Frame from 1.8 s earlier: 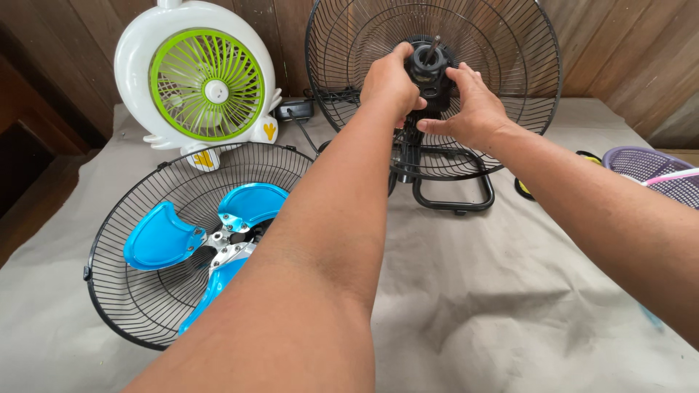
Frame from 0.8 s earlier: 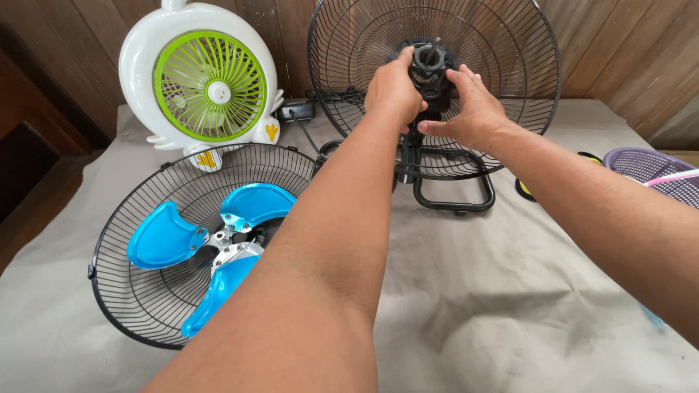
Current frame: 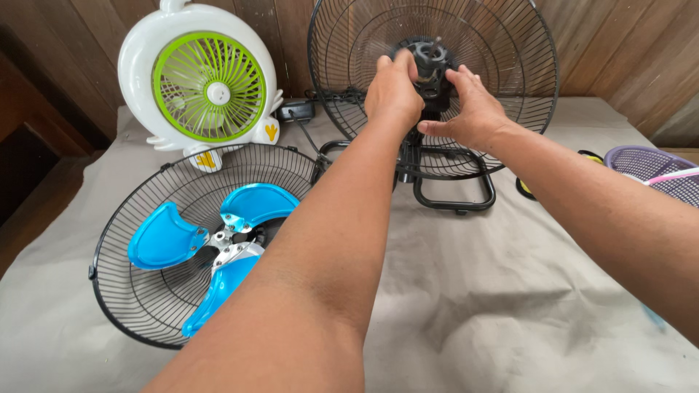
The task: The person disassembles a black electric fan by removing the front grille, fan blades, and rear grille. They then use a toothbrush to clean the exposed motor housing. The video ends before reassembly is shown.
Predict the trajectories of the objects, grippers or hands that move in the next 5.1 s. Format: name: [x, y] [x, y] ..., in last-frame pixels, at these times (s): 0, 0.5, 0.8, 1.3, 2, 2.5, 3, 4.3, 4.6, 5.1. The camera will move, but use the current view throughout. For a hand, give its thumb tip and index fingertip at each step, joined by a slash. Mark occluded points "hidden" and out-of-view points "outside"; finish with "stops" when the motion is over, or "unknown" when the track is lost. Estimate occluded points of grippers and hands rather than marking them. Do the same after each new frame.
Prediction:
black plastic lock nut: [429, 59] [432, 61] [439, 50] [424, 44] [202, 219] [173, 243] stops
black rear wire grille: [434, 71] [435, 73] [425, 65] [425, 65] [425, 65] [425, 65] [425, 63] [487, 119] stops
black fan motor with stand: [415, 136] [415, 136] [415, 136] [415, 136] [415, 136] [415, 136] [415, 136] [415, 136] [419, 117] [414, 127]
black front grille with blue blades: [215, 247] [215, 247] [215, 247] [215, 247] [215, 247] [215, 247] [210, 240] [149, 257] stops
left hand: [417, 105]/[407, 67] [423, 92]/[412, 36] [425, 81]/[419, 42] [422, 69]/[402, 55] [224, 226]/[189, 222] [332, 263]/[326, 231] [327, 256]/[320, 234] [378, 222]/[367, 173] [417, 186]/[387, 156] [432, 183]/[401, 171]
right hand: [421, 134]/[453, 71] [423, 135]/[454, 73] [435, 153]/[441, 95] [430, 167]/[430, 110] [442, 160]/[445, 140] [497, 139]/[496, 156] [468, 141]/[459, 144] [489, 203]/[486, 192] [485, 243]/[483, 202] [488, 247]/[492, 201]

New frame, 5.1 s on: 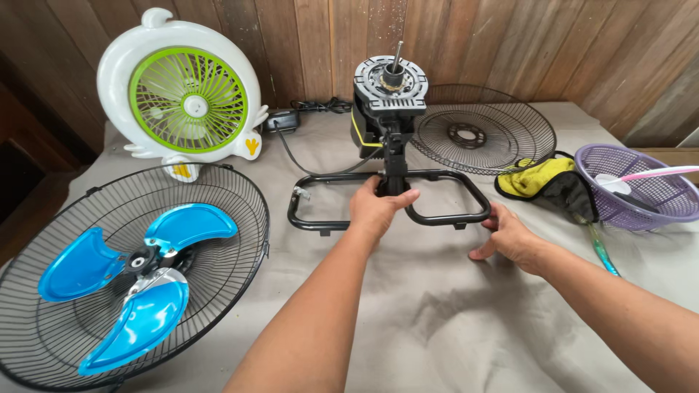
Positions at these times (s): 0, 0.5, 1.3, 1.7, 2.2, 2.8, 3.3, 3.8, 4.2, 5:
black fan motor with stand: [394, 142] [397, 163] [395, 160] [405, 164] stops
green and blue toothbrush: [600, 249] [600, 249] [560, 264] [489, 147] [491, 122] [442, 118] [465, 109] [449, 128] [461, 122] [481, 140]
left hand: [417, 195]/[387, 182] [412, 226]/[385, 213] [384, 194]/[351, 177] [429, 134]/[343, 90] [430, 131]/[339, 95] [427, 132]/[344, 98] [421, 136]/[340, 104] [423, 132]/[352, 103] [422, 129]/[348, 114] [421, 135]/[349, 120]
right hand: [476, 257]/[479, 210] [542, 235]/[536, 219] [549, 247]/[557, 244] [492, 160]/[498, 160] [502, 146]/[489, 164] [458, 138]/[454, 150] [476, 140]/[475, 153] [473, 143]/[478, 150] [481, 142]/[478, 159] [486, 155]/[480, 168]

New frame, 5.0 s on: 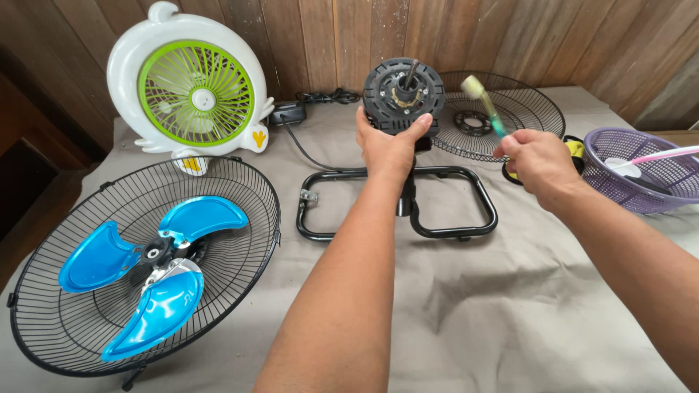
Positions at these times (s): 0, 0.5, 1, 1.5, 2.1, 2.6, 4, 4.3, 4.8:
black fan motor with stand: [415, 146] [414, 146] [415, 147] [416, 146] [413, 146] [416, 137] [412, 138] [404, 133] [400, 137]
green and blue toothbrush: [495, 121] [465, 121] [486, 104] [486, 109] [465, 136] [452, 143] [450, 144] [448, 141] [433, 148]
left hand: [430, 122]/[358, 108] [431, 120]/[357, 106] [430, 123]/[357, 108] [431, 122]/[359, 108] [425, 125]/[358, 108] [417, 120]/[355, 116] [413, 124]/[353, 119] [421, 133]/[355, 122] [419, 144]/[386, 143]
right hand: [495, 140]/[489, 154] [490, 136]/[482, 150] [493, 125]/[484, 145] [490, 121]/[497, 158] [474, 146]/[485, 183] [474, 147]/[488, 183] [467, 152]/[480, 189] [468, 150]/[480, 187] [447, 161]/[453, 183]

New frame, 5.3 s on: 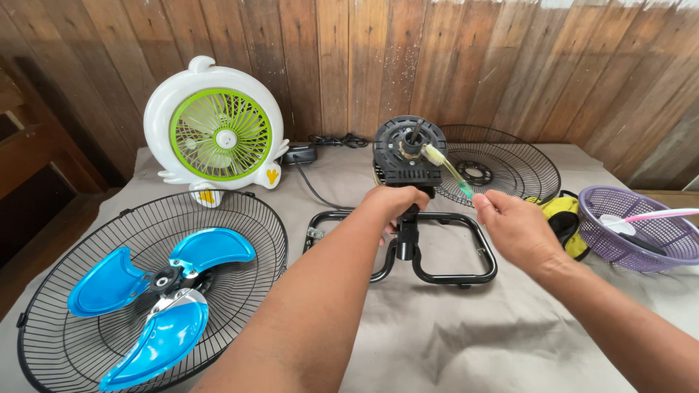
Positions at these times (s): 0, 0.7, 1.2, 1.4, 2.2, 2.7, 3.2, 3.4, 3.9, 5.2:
green and blue toothbrush: [464, 187] [417, 202] [429, 186] [404, 193] [296, 221] [298, 229] [296, 229] [295, 231] [299, 228] [468, 191]
left hand: [422, 206]/[406, 216] [424, 207]/[407, 214] [417, 210]/[397, 214] [411, 181]/[401, 199] [315, 240]/[309, 238] [310, 242]/[304, 243] [308, 244]/[302, 243] [308, 245]/[302, 240] [317, 241]/[307, 236] [416, 170]/[379, 159]
right hand: [469, 201]/[475, 220] [436, 203]/[438, 208] [437, 206]/[448, 200] [415, 218]/[425, 216] [268, 357]/[303, 345] [307, 385]/[290, 359] [284, 378]/[278, 359] [269, 362]/[297, 354] [269, 364]/[286, 346] [489, 201]/[485, 195]

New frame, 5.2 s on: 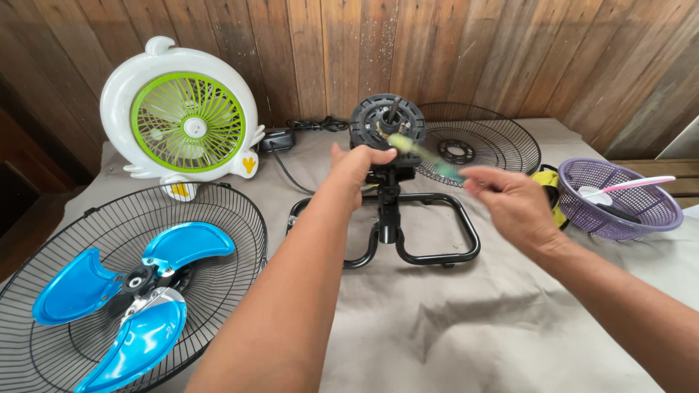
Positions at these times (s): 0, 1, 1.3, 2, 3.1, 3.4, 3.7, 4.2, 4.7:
green and blue toothbrush: [446, 170] [447, 159] [437, 146] [437, 195] [451, 162] [443, 165] [446, 174] [439, 175] [434, 189]
left hand: [393, 151]/[355, 142] [389, 157]/[357, 126] [391, 158]/[360, 128] [387, 152]/[362, 125] [385, 155]/[362, 127] [385, 154]/[360, 127] [385, 154]/[359, 126] [391, 156]/[348, 132] [387, 157]/[348, 130]
right hand: [467, 180]/[463, 174] [461, 179]/[464, 179] [449, 163]/[453, 166] [449, 205]/[449, 201] [459, 189]/[465, 190] [456, 189]/[459, 187] [459, 195]/[464, 196] [449, 195]/[453, 198] [447, 208]/[448, 206]

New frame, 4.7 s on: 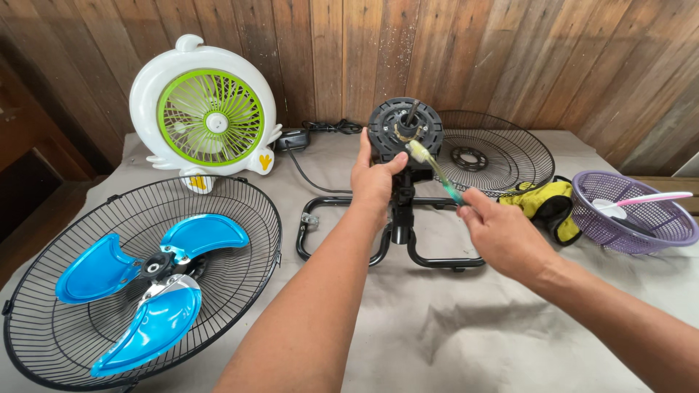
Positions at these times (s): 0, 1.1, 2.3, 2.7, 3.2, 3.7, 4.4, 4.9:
green and blue toothbrush: [451, 190] [458, 173] [420, 160] [430, 151] [423, 166] [468, 153] [454, 179] [453, 186]
left hand: [405, 157]/[366, 129] [403, 157]/[371, 133] [416, 189]/[381, 178] [419, 187]/[381, 177] [419, 187]/[382, 178] [416, 189]/[382, 180] [417, 190]/[381, 175] [372, 127]/[364, 116]
right hand: [463, 210]/[463, 208] [469, 191]/[471, 188] [432, 168]/[441, 177] [434, 170]/[446, 182] [434, 176]/[442, 185] [473, 165]/[480, 184] [467, 189]/[475, 200] [462, 195]/[470, 206]

